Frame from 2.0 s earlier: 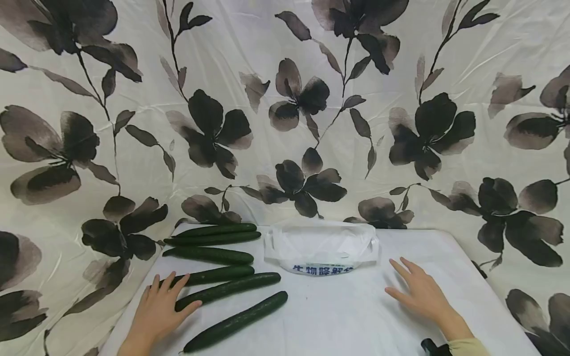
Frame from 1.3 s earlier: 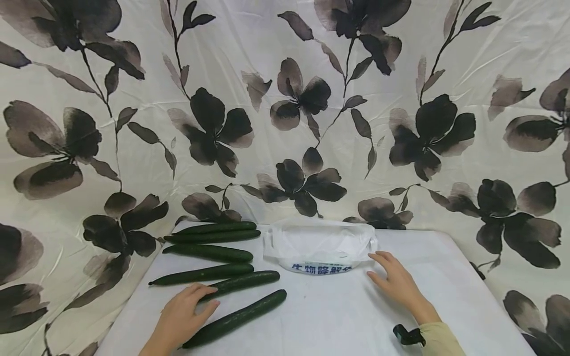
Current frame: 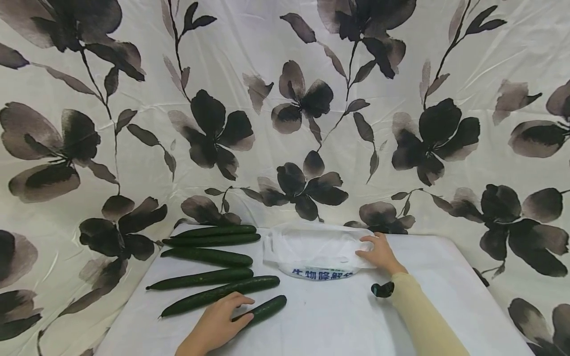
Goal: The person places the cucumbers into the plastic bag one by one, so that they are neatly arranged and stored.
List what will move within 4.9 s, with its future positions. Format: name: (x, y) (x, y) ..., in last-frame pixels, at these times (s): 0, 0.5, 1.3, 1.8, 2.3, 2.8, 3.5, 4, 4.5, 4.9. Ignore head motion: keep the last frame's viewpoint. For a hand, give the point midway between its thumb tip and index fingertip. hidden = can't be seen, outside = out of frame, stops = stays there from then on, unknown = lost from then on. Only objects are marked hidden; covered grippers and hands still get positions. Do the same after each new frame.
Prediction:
dark green cucumber: (239, 323) (240, 323) (240, 321) (241, 318) (254, 295) (274, 261) (296, 234) (314, 235) (324, 238) (324, 238)
left hand: (247, 306) (249, 307) (251, 316) (252, 312) (265, 289) (282, 255) (302, 232) (318, 236) (327, 238) (328, 237)

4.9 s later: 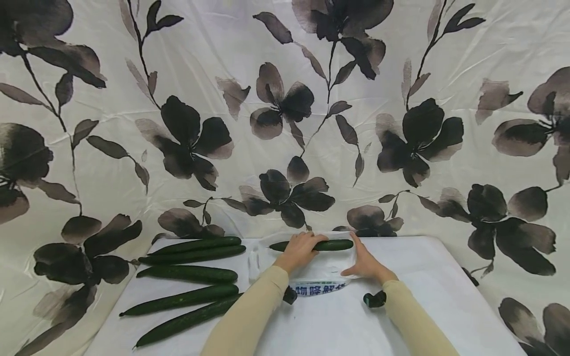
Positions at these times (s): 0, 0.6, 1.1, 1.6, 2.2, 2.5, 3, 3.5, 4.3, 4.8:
left hand: (315, 245) (311, 241) (309, 245) (293, 246) (287, 243) (286, 243) (285, 240) (258, 257) (219, 293) (210, 307)

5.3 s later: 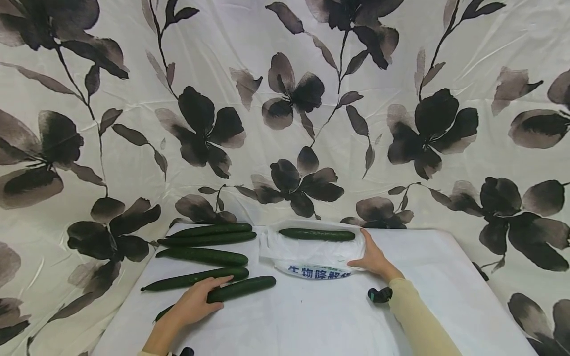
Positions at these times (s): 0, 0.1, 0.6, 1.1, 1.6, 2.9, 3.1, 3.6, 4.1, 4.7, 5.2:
dark green cucumber: (216, 294) (216, 295) (217, 295) (219, 290) (229, 279) (291, 235) (299, 231) (310, 229) (316, 233) stops
left hand: (223, 289) (222, 288) (221, 291) (223, 285) (233, 276) (290, 237) (296, 231) (310, 229) (316, 233) (320, 233) (315, 235)

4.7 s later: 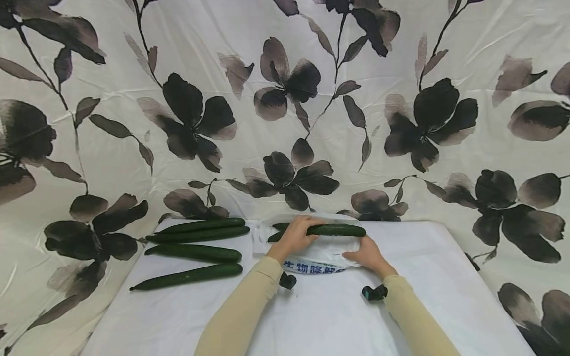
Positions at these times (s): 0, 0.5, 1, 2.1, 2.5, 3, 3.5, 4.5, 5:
dark green cucumber: (316, 229) (312, 230) (311, 231) (309, 236) stops
left hand: (315, 228) (310, 229) (310, 229) (299, 235) (288, 238) (276, 245) (271, 241) (269, 238) (252, 244)

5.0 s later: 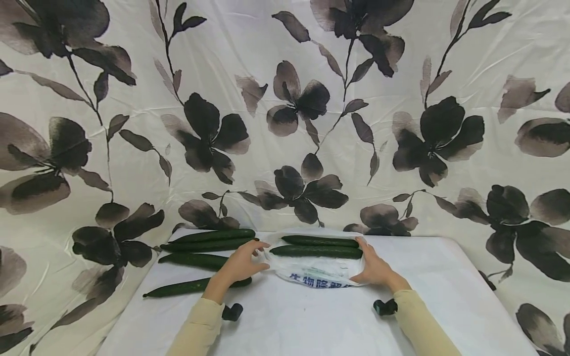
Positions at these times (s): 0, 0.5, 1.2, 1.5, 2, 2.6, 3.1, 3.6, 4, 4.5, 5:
dark green cucumber: (198, 286) (198, 286) (198, 285) (199, 285) (199, 286) (214, 279) (242, 266) (265, 258) (282, 257) (310, 252) (325, 250)
left hand: (262, 254) (240, 271) (219, 277) (214, 278) (216, 279) (230, 274) (254, 263) (277, 256) (292, 256) (318, 251) (335, 248)

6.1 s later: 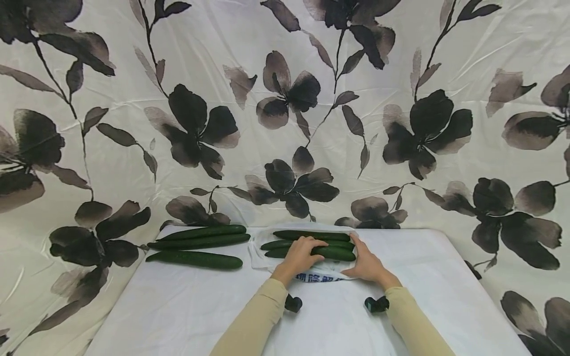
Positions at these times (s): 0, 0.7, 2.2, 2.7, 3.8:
left hand: (318, 249) (316, 253) (313, 254) (312, 254) (287, 251)

